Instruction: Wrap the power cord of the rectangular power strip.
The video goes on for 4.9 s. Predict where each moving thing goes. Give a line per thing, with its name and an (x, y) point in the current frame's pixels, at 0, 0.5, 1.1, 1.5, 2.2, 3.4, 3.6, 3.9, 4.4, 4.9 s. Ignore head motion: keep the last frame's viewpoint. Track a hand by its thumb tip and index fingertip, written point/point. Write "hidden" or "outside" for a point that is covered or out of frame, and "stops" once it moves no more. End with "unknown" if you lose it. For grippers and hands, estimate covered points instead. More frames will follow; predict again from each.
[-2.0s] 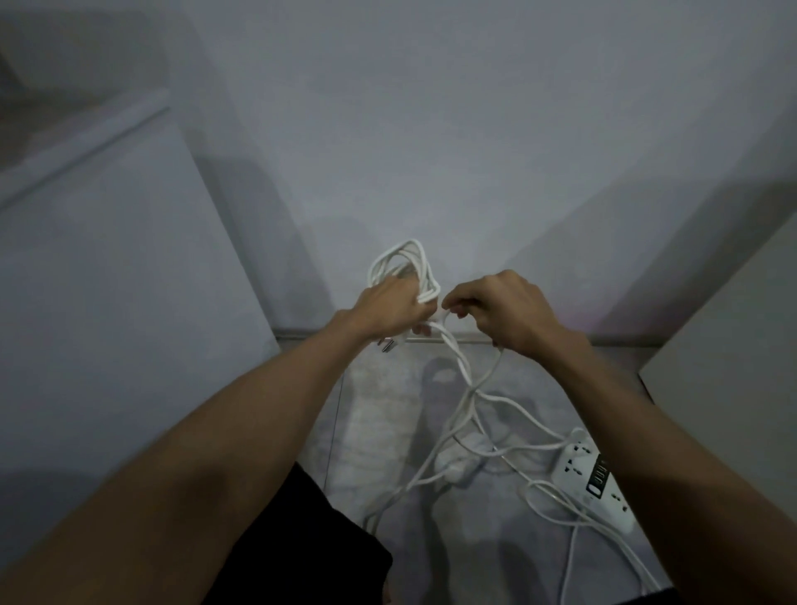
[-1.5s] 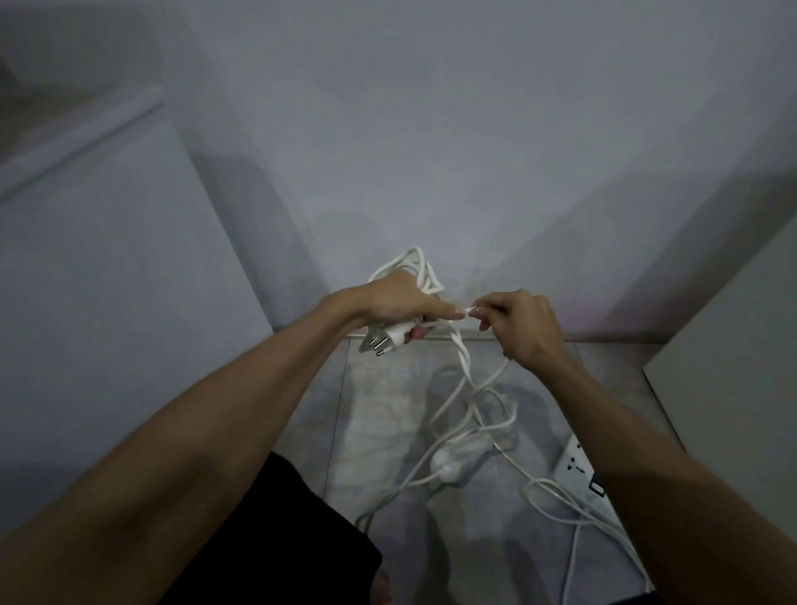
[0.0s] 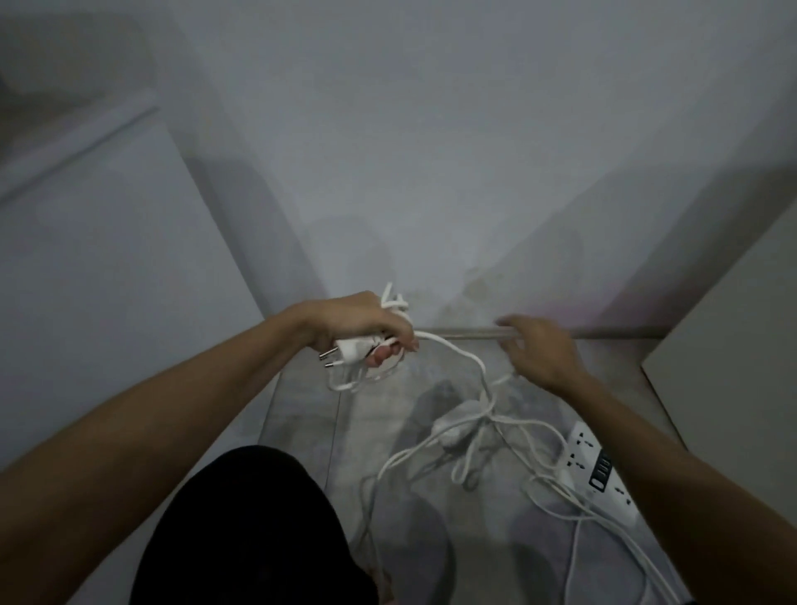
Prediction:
white power cord with plug: (380, 334) (421, 274) (386, 274) (302, 253) (406, 254) (316, 254) (296, 253) (331, 253) (375, 274) (404, 317)
white rectangular power strip: (458, 424) (462, 430) (424, 481) (417, 483) (408, 489) (341, 502) (341, 534) (346, 518) (353, 512) (360, 507)
left hand: (415, 344)/(398, 352) (430, 218)/(403, 233) (367, 242)/(361, 250) (339, 255)/(332, 261) (377, 226)/(379, 230) (353, 257)/(350, 281) (330, 244)/(328, 263) (366, 256)/(365, 282) (403, 297)/(389, 309) (453, 318)/(426, 340)
right hand: (505, 341)/(499, 330) (447, 332)/(456, 362) (440, 386)/(437, 351) (482, 400)/(482, 372) (433, 384)/(429, 353) (539, 248)/(533, 290) (551, 240)/(550, 271) (561, 236)/(558, 254) (579, 232)/(568, 246) (528, 255)/(513, 255)

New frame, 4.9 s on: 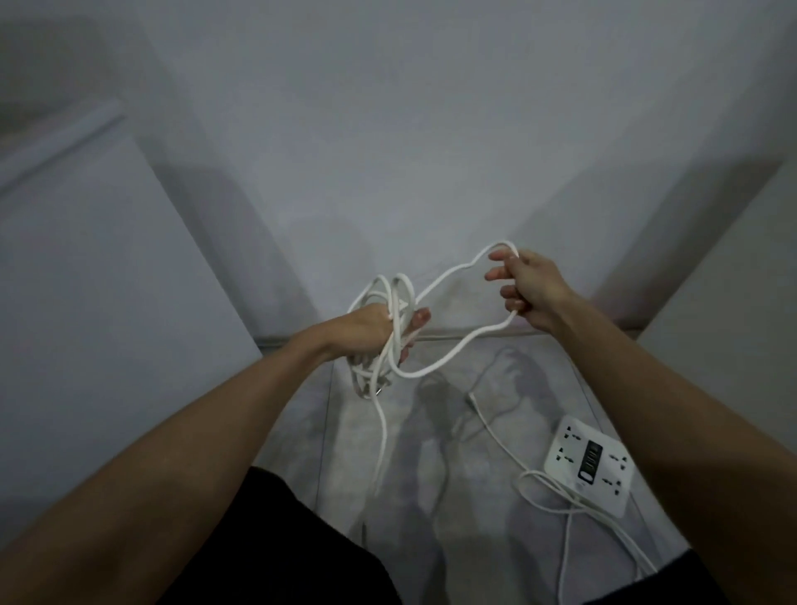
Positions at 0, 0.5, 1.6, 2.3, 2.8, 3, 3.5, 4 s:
white power cord with plug: (386, 322) (398, 305) (341, 316) (384, 297) (370, 240) (372, 194) (383, 224) (416, 266)
white rectangular power strip: (348, 517) (354, 512) (458, 500) (479, 565) stops
left hand: (435, 322)/(409, 344) (425, 307)/(417, 314) (391, 339)/(354, 363) (412, 251)/(396, 270) (368, 172)/(354, 198) (350, 112)/(336, 141) (370, 153)/(343, 179) (410, 194)/(389, 225)
right hand: (507, 255)/(493, 256) (501, 287)/(504, 288) (528, 233)/(517, 277) (489, 339)/(486, 282) (482, 300)/(475, 311) (519, 290)/(507, 287) (497, 362)/(513, 328) (423, 335)/(422, 344)

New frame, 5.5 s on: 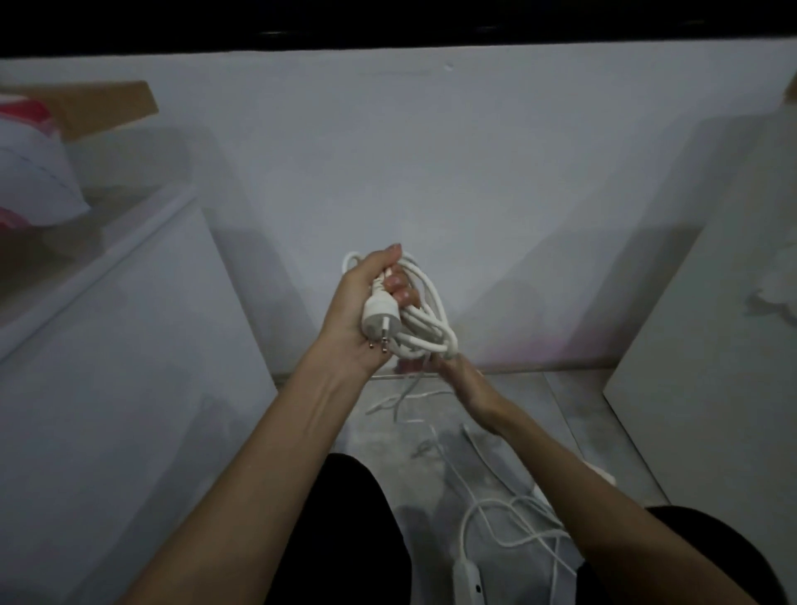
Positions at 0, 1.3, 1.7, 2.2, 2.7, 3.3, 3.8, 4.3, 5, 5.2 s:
white power cord with plug: (415, 312) (399, 313) (367, 301) (410, 343) (374, 343) (365, 329) (397, 377) (419, 362) (368, 315) (385, 335)
left hand: (402, 249)/(383, 273) (431, 333)/(426, 358) (403, 306)/(405, 326) (447, 364)/(423, 384) (392, 376)/(378, 375) (403, 356)/(377, 368) (419, 409)/(397, 413) (431, 324)/(418, 330) (342, 282)/(359, 297) (365, 306)/(364, 317)
right hand: (427, 362)/(408, 369) (458, 406)/(454, 402) (445, 382)/(447, 375) (442, 328)/(459, 300) (463, 332)/(474, 341) (500, 395)/(479, 382) (514, 331)/(509, 349) (512, 325)/(502, 348) (457, 349)/(476, 369) (476, 313)/(485, 332)

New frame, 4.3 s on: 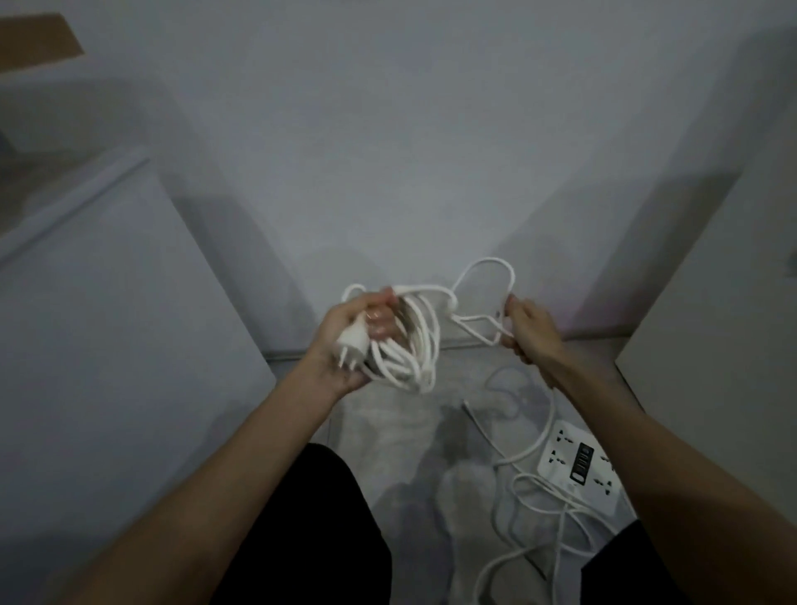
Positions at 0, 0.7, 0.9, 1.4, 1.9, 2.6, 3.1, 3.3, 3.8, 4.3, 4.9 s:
white power cord with plug: (401, 339) (341, 287) (362, 310) (352, 270) (394, 292) (365, 280) (358, 345) (358, 326) (367, 342) (354, 340) (341, 335)
left hand: (404, 297)/(392, 304) (310, 251)/(325, 267) (339, 277)/(334, 290) (324, 245)/(344, 240) (372, 269)/(376, 275) (331, 273)/(358, 255) (346, 307)/(350, 310) (381, 316)/(387, 325) (399, 348)/(393, 362) (396, 360)/(379, 360) (372, 354)/(357, 336)
right hand: (511, 294)/(500, 320) (446, 324)/(469, 345) (467, 282)/(478, 303) (516, 348)/(518, 364) (450, 369)/(464, 351) (397, 392)/(406, 388) (393, 402)/(440, 398) (399, 359)/(431, 356) (450, 323)/(472, 339) (440, 335)/(440, 346) (471, 328)/(485, 350)

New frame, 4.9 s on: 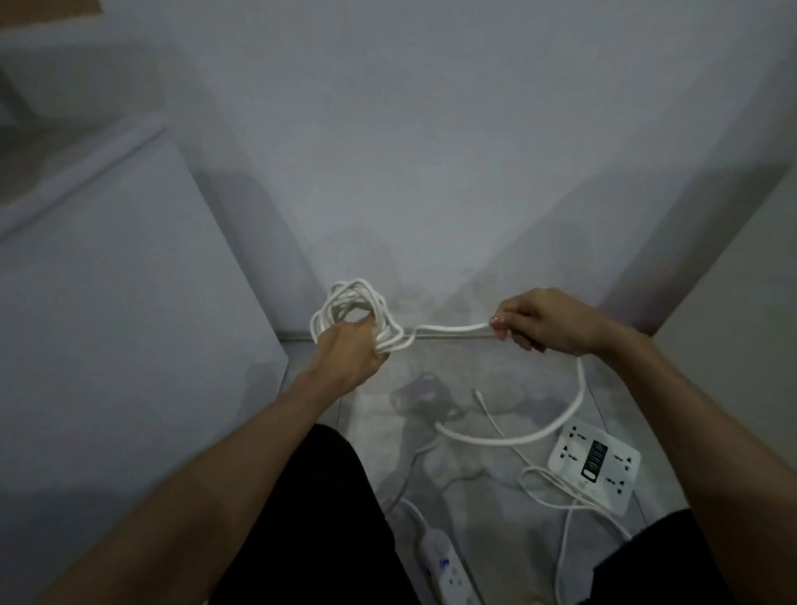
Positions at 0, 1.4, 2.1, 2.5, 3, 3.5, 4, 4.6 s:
white power cord with plug: (356, 317) (388, 294) (398, 246) (360, 268) (393, 318) (402, 342) (351, 248) (371, 297)
white rectangular power strip: (450, 571) hidden (535, 508) (481, 434) (489, 433) (471, 419) (561, 525) (547, 449)
left hand: (386, 338)/(372, 318) (438, 305)/(414, 319) (373, 201)/(378, 217) (342, 232)/(361, 237) (437, 319)/(414, 353) (407, 310)/(408, 335) (310, 205)/(342, 220) (397, 292)/(398, 310)
right hand: (492, 315)/(505, 339) (462, 349)/(452, 349) (452, 358)/(471, 390) (413, 378)/(427, 365) (466, 353)/(471, 340) (512, 317)/(482, 291) (450, 361)/(451, 354) (420, 332)/(456, 337)

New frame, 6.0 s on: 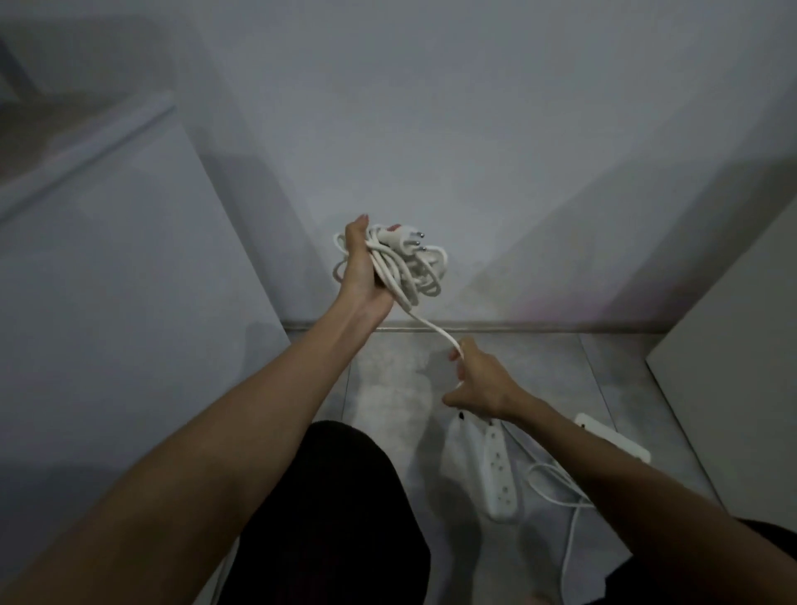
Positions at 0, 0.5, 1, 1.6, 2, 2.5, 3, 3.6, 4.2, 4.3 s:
white power cord with plug: (398, 263) (328, 277) (328, 302) (326, 340) (323, 335) (320, 336) stops
white rectangular power strip: (491, 464) (449, 358) (415, 326) (411, 335) (410, 331) (405, 335) stops
left hand: (371, 220)/(404, 238) (364, 264)/(367, 281) (370, 301)/(353, 318) (351, 315)/(330, 333) (344, 321)/(337, 323) (348, 335)/(330, 347) (349, 341)/(326, 345) (350, 341)/(324, 324) (369, 361)/(356, 335) (377, 362)/(366, 338)
right hand: (443, 401)/(454, 363) (423, 374)/(404, 332) (388, 350)/(385, 318) (388, 353)/(386, 332) (385, 346)/(389, 327) (385, 352)/(387, 331) (396, 338)/(386, 329) (402, 337)/(391, 327) (403, 342)/(401, 329) (408, 343)/(410, 329)

